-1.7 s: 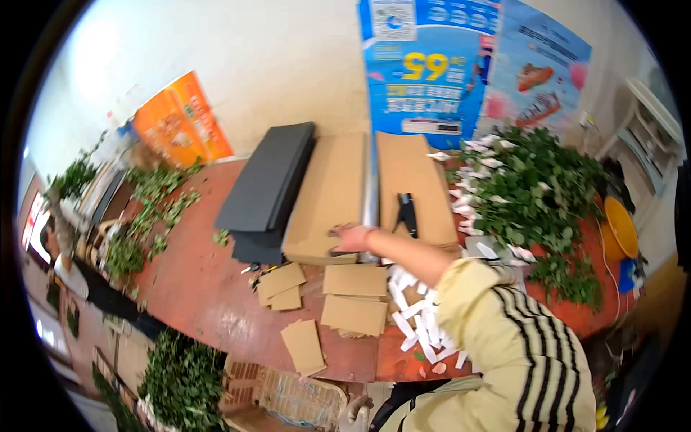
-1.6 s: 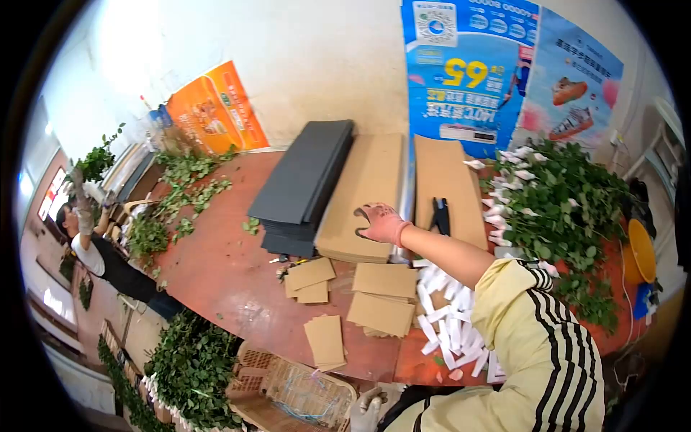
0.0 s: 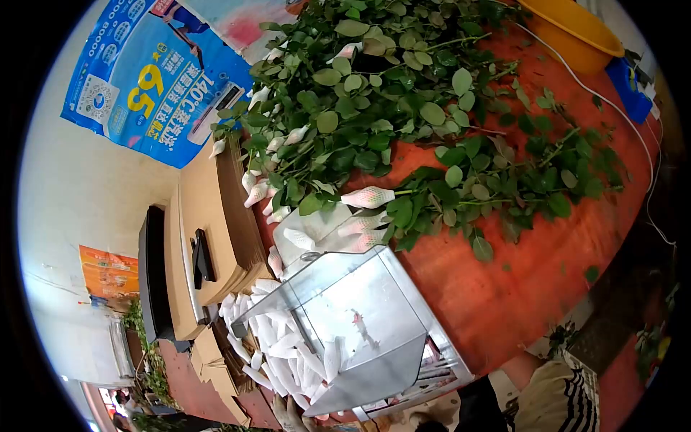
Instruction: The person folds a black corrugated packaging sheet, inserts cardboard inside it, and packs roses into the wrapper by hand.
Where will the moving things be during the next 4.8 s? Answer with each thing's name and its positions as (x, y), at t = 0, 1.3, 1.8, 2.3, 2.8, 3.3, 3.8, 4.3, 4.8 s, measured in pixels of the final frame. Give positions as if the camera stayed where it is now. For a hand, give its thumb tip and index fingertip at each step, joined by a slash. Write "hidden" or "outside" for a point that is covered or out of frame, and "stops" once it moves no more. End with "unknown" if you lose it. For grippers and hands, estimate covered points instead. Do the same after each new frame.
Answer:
black corrugated sheet: hidden hidden hidden (507, 271) (480, 240) (460, 219) (459, 357) (461, 429) outside
green plastic tarp: hidden (580, 239) (581, 208) (605, 224) stops
left hand: (307, 411)/(289, 397) (382, 350)/(367, 332) (385, 344)/(369, 325) (384, 344)/(369, 323) (387, 344)/(371, 324) (405, 337)/(390, 318) (352, 379)/(333, 360) (322, 431)/(294, 421) outside
right hand: (454, 341)/(462, 324) (533, 234)/(519, 221) (532, 183)/(545, 172) (506, 281)/(522, 264) (529, 204)/(535, 193) (454, 248)/(449, 234) (488, 320)/(486, 316) outside/(502, 428) outside

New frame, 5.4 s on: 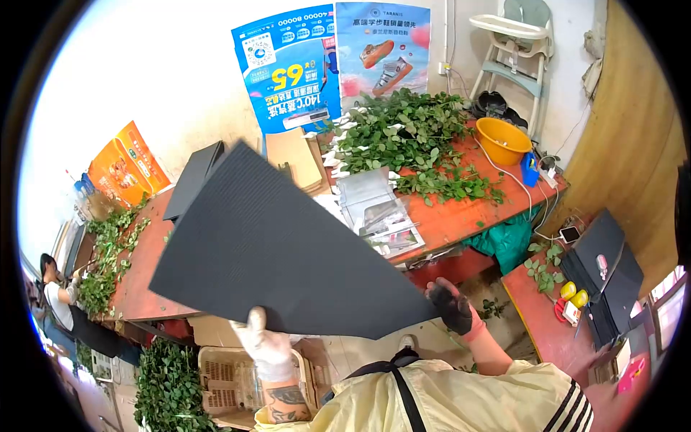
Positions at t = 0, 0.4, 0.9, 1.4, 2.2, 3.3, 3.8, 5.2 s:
black corrugated sheet: (275, 254) (297, 273) (370, 218) (435, 189) (400, 159) (391, 213) (378, 217) (377, 215)
left hand: (259, 312)/(242, 291) (220, 312)/(226, 294) (223, 309)/(194, 281) (336, 265)/(319, 200) (366, 219)/(355, 201) (351, 236)/(344, 223) (331, 206)/(324, 206) (263, 247)/(254, 240)
right hand: (453, 302)/(442, 277) (449, 289)/(450, 265) (502, 176)/(497, 151) (483, 162)/(464, 116) (435, 96)/(434, 84) (382, 221)/(368, 218) (367, 220)/(356, 217) (372, 226)/(361, 218)

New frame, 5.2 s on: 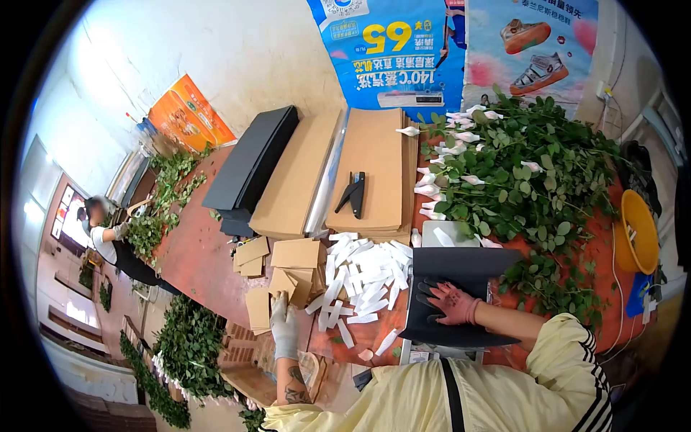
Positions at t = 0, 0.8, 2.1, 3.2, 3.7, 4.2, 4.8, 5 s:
black corrugated sheet: (453, 297) (453, 289) (465, 294) (454, 316) (453, 320) (460, 304) stops
small brown cardboard piece: (286, 286) (291, 284) (533, 282) (436, 312) (437, 307) stops
left hand: (288, 308)/(282, 293) (306, 315)/(313, 287) (386, 332)/(398, 304) (411, 280)/(423, 260) (396, 294)/(396, 284) (369, 399)/(373, 399) (400, 389)/(407, 383) (386, 389)/(386, 385)
right hand: (436, 320)/(430, 298) (437, 320)/(429, 297) (533, 278)/(518, 270) (452, 296)/(458, 288) (453, 294)/(463, 282) (520, 415)/(501, 406) (474, 430)/(475, 415) (472, 428)/(475, 420)

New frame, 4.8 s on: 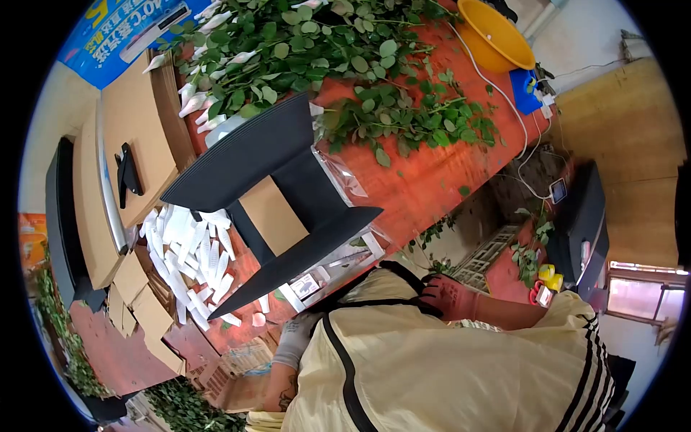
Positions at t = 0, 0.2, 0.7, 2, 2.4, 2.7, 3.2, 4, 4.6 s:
small bunch of leafy roses: (405, 119) (405, 119) (405, 119) (405, 119) (405, 119) (395, 117) (419, 105) outside hidden
left hand: (320, 326)/(323, 314) (312, 333)/(309, 327) (290, 374)/(289, 373) (242, 252)/(245, 238) (283, 246)/(272, 234) (284, 244)/(270, 235) (284, 250)/(269, 240) (281, 242)/(273, 233) (283, 240)/(276, 232)
right hand: (434, 314)/(420, 299) (429, 313)/(426, 302) (384, 287)/(376, 276) (303, 231)/(271, 219) (310, 226)/(284, 217) (310, 82)/(308, 67) (377, 87)/(370, 74) outside outside

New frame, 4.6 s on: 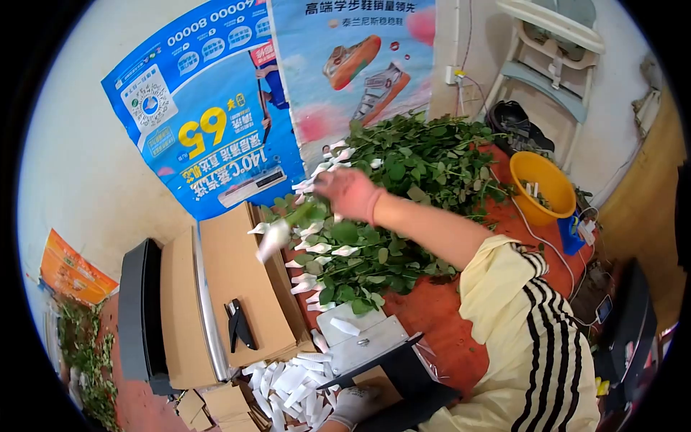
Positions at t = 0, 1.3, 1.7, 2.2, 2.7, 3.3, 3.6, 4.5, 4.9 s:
single rose with net sleeve: (335, 211) (488, 157) (361, 299) (406, 283) (408, 302) hidden hidden hidden hidden
single rose with net sleeve: hidden (351, 287) (328, 310) (342, 282) (378, 290) hidden hidden hidden hidden
single rose with net sleeve: hidden (378, 252) (378, 252) (378, 252) (378, 252) (375, 246) (392, 243) (390, 299) hidden
left hand: (382, 402)/(376, 395) (296, 318)/(290, 307) (307, 332)/(309, 325) (321, 302)/(318, 303) (355, 302)/(349, 288) (377, 332)/(375, 304) (385, 336)/(382, 323) (309, 268)/(310, 265) (308, 285)/(303, 276)
right hand: (333, 197)/(323, 190) (493, 152)/(472, 128) (371, 295)/(347, 282) (417, 264)/(397, 249) (408, 297)/(398, 284) (366, 252)/(361, 246) (383, 243)/(379, 239) (383, 304)/(367, 283) (331, 275)/(326, 259)

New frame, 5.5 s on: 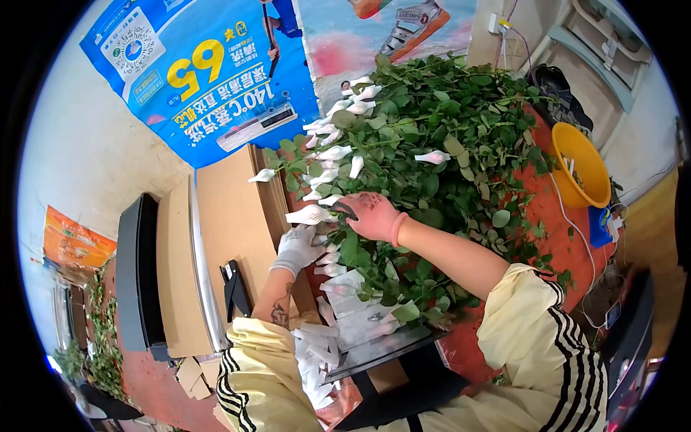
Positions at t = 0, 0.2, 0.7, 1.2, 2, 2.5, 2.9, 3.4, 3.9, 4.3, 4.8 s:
bunch of three net-sleeved roses: (362, 219) (363, 221) (362, 220) (360, 233) (394, 192) (569, 111) (546, 201) (598, 147) (630, 133) (636, 133) (561, 283)
single rose with net sleeve: hidden hidden hidden hidden (368, 252) (397, 230) (435, 262) (440, 217) (386, 240) (364, 230) (369, 301)
left hand: (319, 246)/(312, 232) (319, 236)/(319, 227) (324, 234)/(325, 222) (318, 235)/(323, 226) (342, 268)/(340, 258) (364, 251)/(360, 243) (432, 268)/(420, 244) (423, 232)/(410, 231) (352, 267)/(348, 266) (321, 263)/(321, 267) (428, 281)/(434, 251)
right hand: (347, 221)/(339, 203) (346, 221)/(335, 200) (354, 220)/(341, 197) (349, 239)/(336, 207) (384, 193)/(375, 157) (569, 98)/(566, 68) (544, 201)/(559, 161) (601, 153)/(612, 123) (638, 118)/(636, 107) (649, 122)/(645, 105) (555, 265)/(573, 230)

